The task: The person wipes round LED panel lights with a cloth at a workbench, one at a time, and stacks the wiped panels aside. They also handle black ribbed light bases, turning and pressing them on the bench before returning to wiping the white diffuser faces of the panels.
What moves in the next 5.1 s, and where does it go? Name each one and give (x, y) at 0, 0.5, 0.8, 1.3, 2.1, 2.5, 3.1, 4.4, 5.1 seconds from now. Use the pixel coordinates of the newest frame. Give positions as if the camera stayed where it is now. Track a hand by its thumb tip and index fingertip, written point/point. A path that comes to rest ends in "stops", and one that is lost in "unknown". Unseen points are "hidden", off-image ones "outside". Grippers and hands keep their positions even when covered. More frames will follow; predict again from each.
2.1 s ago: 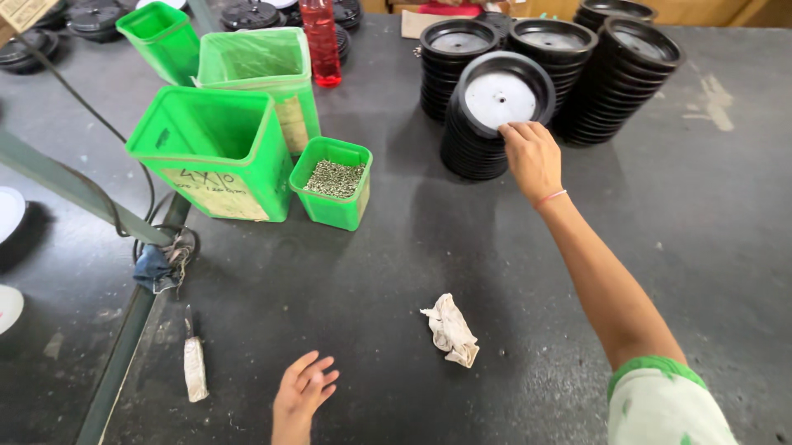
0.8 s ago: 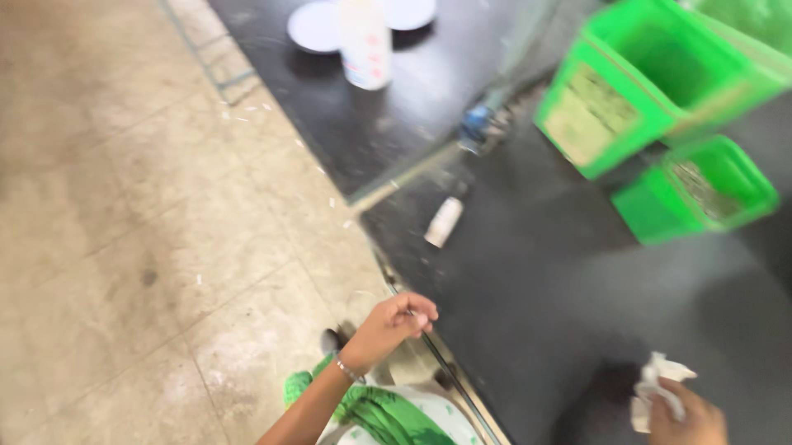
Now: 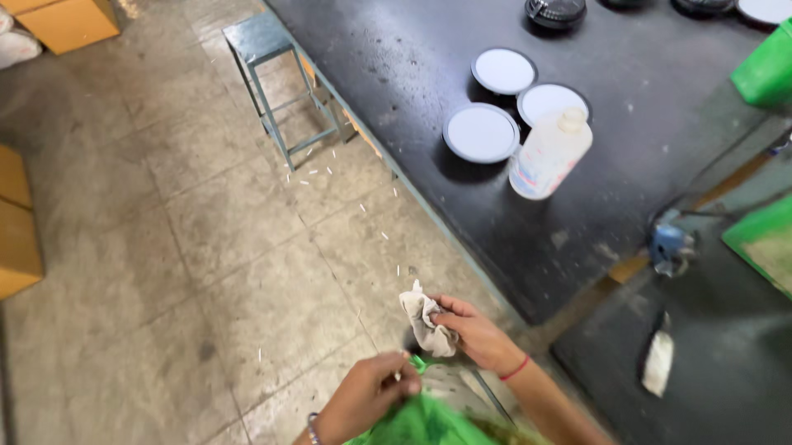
white wiping cloth: (427, 321) (392, 194) (412, 166) (451, 124) (394, 97) (419, 94) (459, 162) (434, 164) (464, 157)
round black-rimmed LED panel: (504, 70) (504, 70) (504, 70) (470, 94) (432, 87) (432, 95) (427, 36) stops
round black-rimmed LED panel: (480, 132) (480, 132) (480, 132) (480, 132) (480, 132) (480, 132) (480, 132) (474, 100) (505, 46)
left hand: (406, 381)/(408, 377) (340, 188)/(343, 188) (427, 105)/(428, 101) (448, 106)/(459, 96) (411, 89)/(424, 94) (409, 93)/(422, 91) (431, 91)/(438, 80) (448, 118)/(454, 111) (513, 144)/(524, 134)
right hand: (435, 317)/(421, 303) (396, 192)/(386, 186) (414, 163)/(406, 156) (451, 125)/(461, 120) (400, 107)/(393, 90) (422, 105)/(421, 87) (456, 172)/(465, 155) (434, 176)/(436, 159) (459, 163)/(469, 150)

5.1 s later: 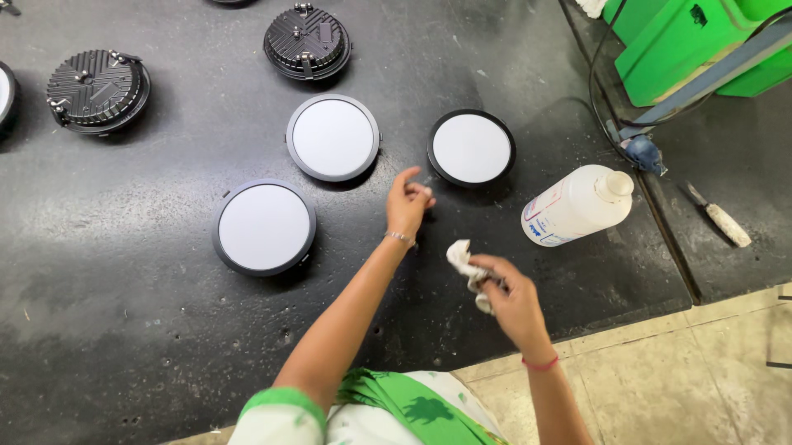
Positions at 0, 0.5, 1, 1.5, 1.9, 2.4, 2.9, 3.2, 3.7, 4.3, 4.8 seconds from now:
white wiping cloth: (470, 271) (487, 224) (372, 215) (439, 238) (445, 270) (437, 279) (451, 283) (433, 273) (491, 303) (552, 258) (601, 160)
round black-rimmed LED panel: (264, 227) (264, 227) (264, 227) (264, 227) (264, 227) (264, 227) (269, 223) (343, 207) (413, 191) stops
round black-rimmed LED panel: (333, 138) (333, 138) (333, 138) (333, 138) (333, 138) (351, 128) (392, 109) stops
round black-rimmed LED panel: (471, 148) (457, 169) (408, 229) (414, 230) (467, 159) (485, 129) stops
round black-rimmed LED panel: (306, 40) (306, 40) (306, 40) (306, 40) (306, 40) (306, 40) (306, 40) (306, 40) (306, 40) (287, 129) (219, 248)
round black-rimmed LED panel: hidden hidden hidden hidden hidden hidden hidden hidden hidden (297, 144) (275, 214)
left hand: (428, 191)/(415, 170) (435, 194)/(418, 169) (381, 266)/(371, 224) (383, 244)/(375, 215) (441, 197)/(430, 171) (360, 128)/(310, 120) (264, 190)/(226, 184) (346, 208)/(304, 191) (302, 72)/(285, 78) (262, 158)/(252, 144) (175, 287)/(166, 269)
right hand: (482, 282)/(470, 263) (493, 231)/(488, 213) (401, 229)/(380, 219) (458, 249)/(442, 234) (465, 279)/(447, 267) (457, 288)/(439, 277) (465, 291)/(448, 278) (451, 281)/(434, 269) (499, 314)/(491, 295) (564, 264)/(568, 239) (612, 183)/(610, 154)

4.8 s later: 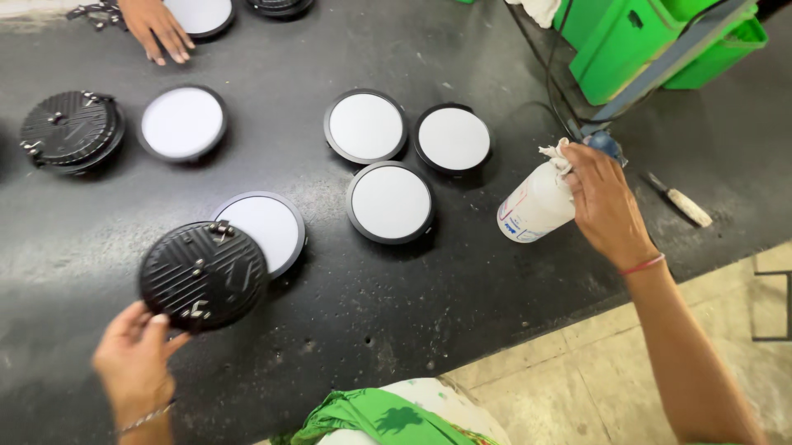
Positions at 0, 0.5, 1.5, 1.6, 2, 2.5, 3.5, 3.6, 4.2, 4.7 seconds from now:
white wiping cloth: (558, 157) (676, 160) (513, 168) (495, 169) (250, 305) (286, 307) (283, 351) (285, 394) (427, 364) (335, 271)
white plastic bottle: (540, 200) (598, 165) (530, 187) (522, 190) stops
round black-rimmed LED panel: (203, 274) (223, 356) (247, 349) (247, 349) (249, 351) (241, 354) (246, 354) (247, 355) (477, 261) (477, 261)
round black-rimmed LED panel: (260, 235) (260, 235) (260, 235) (260, 235) (260, 235) (260, 235) (260, 235) (260, 235) (260, 235) (251, 259)
left hand: (160, 318)/(150, 301) (259, 397)/(256, 371) (188, 419)/(169, 406) (192, 397)/(177, 382) (225, 366)/(219, 341) (225, 375)/(220, 337) (218, 370)/(215, 340) (217, 370)/(214, 340) (413, 282)/(401, 260) (256, 283)/(231, 270)
right hand: (571, 177)/(566, 150) (679, 165)/(664, 154) unknown

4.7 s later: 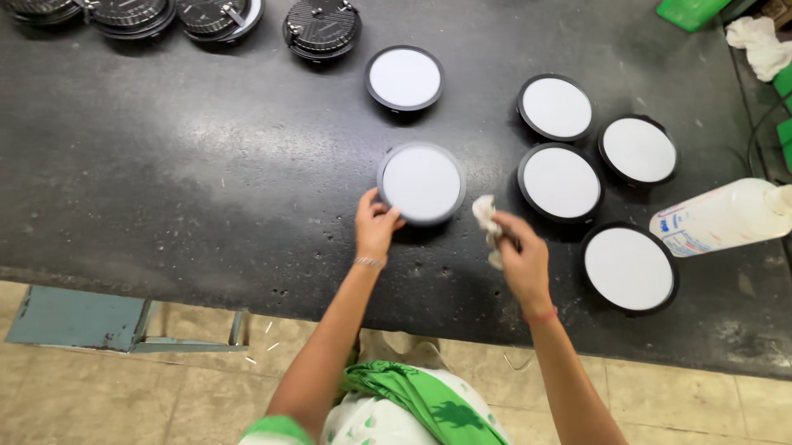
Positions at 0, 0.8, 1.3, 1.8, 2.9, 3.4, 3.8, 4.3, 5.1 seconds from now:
white wiping cloth: (489, 222) (418, 169) (414, 258) (422, 247) (461, 279) (364, 259) (340, 169) (370, 196) (368, 201)
round black-rimmed LED panel: (421, 183) (392, 206) (391, 205) (395, 206) (487, 138) stops
round black-rimmed LED panel: (405, 78) (405, 78) (405, 78) (405, 78) (400, 87) (337, 255) (338, 264) (339, 257) (348, 242)
left hand: (398, 209)/(379, 190) (369, 226)/(366, 203) (364, 219)/(365, 204) (366, 224)/(365, 203) (393, 112)/(378, 108) (297, 254)/(295, 237) (309, 275)/(309, 252) (311, 266)/(314, 244) (315, 247)/(314, 228)
right hand: (502, 237)/(494, 217) (430, 178)/(417, 164) (443, 250)/(407, 251) (449, 258)/(423, 240) (487, 295)/(465, 279) (388, 269)/(366, 259) (349, 190)/(335, 177) (391, 212)/(376, 195) (394, 207)/(372, 203)

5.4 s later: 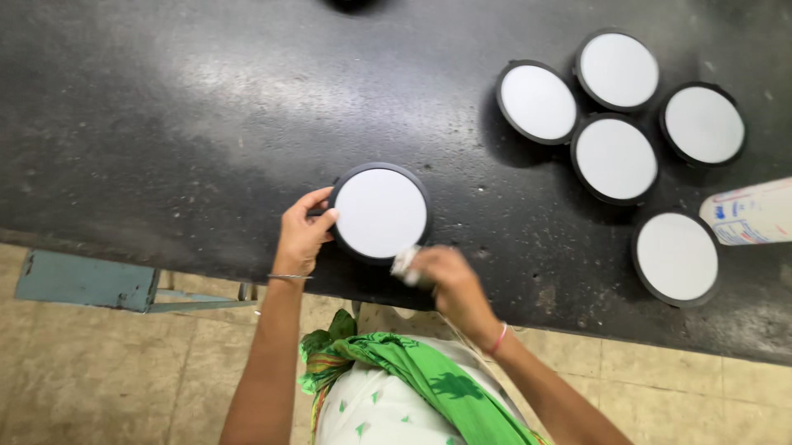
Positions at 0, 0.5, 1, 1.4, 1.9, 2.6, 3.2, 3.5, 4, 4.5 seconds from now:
white wiping cloth: (408, 266) (419, 218) (399, 274) (492, 273) (507, 276) (477, 250) (450, 168) (402, 240) (354, 195) (387, 271)
round black-rimmed LED panel: (380, 213) (381, 212) (440, 223) (565, 252) stops
round black-rimmed LED panel: outside outside outside outside outside (360, 119) (399, 204) (400, 202) stops
round black-rimmed LED panel: hidden hidden hidden hidden outside (359, 68) stops
left hand: (338, 213)/(333, 191) (333, 207)/(330, 186) (388, 214)/(390, 195) (498, 183)/(499, 168) outside (325, 160)/(317, 139) (360, 216)/(350, 194) (369, 217)/(365, 187) (356, 204)/(366, 189) (325, 189)/(366, 186)
right hand: (442, 276)/(411, 268) (437, 233)/(423, 215) (427, 297)/(407, 274) (504, 289)/(501, 262) (513, 290)/(517, 269) (487, 262)/(483, 236) (464, 185)/(454, 166) (429, 260)/(407, 240) (376, 217)/(358, 197) (422, 280)/(386, 273)

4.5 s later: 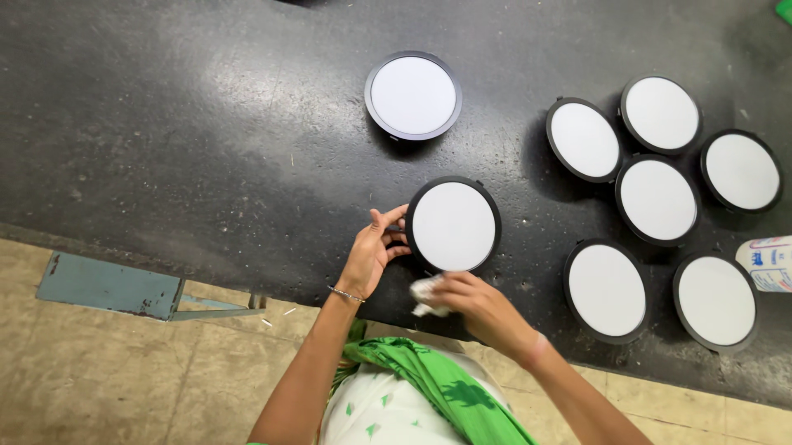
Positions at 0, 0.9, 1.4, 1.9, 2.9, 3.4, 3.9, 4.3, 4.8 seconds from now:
white wiping cloth: (428, 295) (420, 265) (434, 304) (458, 289) (447, 151) (329, 194) (371, 161) (381, 129) (373, 225)
round black-rimmed LED panel: (453, 225) (457, 226) (459, 227) (535, 220) stops
round black-rimmed LED panel: (413, 95) (413, 95) (413, 95) (413, 95) (388, 139) (376, 162) (375, 170) (379, 170) (385, 170)
left hand: (373, 211)/(409, 209) (410, 235)/(411, 207) (410, 233)/(409, 205) (444, 176)/(430, 159) (369, 173)/(357, 179) (350, 219)/(347, 210) (339, 195)/(334, 195) (340, 194)/(333, 193) (355, 201)/(347, 200)
right hand: (462, 307)/(428, 297) (451, 283)/(433, 266) (462, 324)/(438, 302) (475, 307)/(458, 288) (449, 157)/(450, 138) (357, 200)/(339, 208) (390, 163)/(369, 154) (404, 132)/(379, 126) (403, 246)/(382, 226)

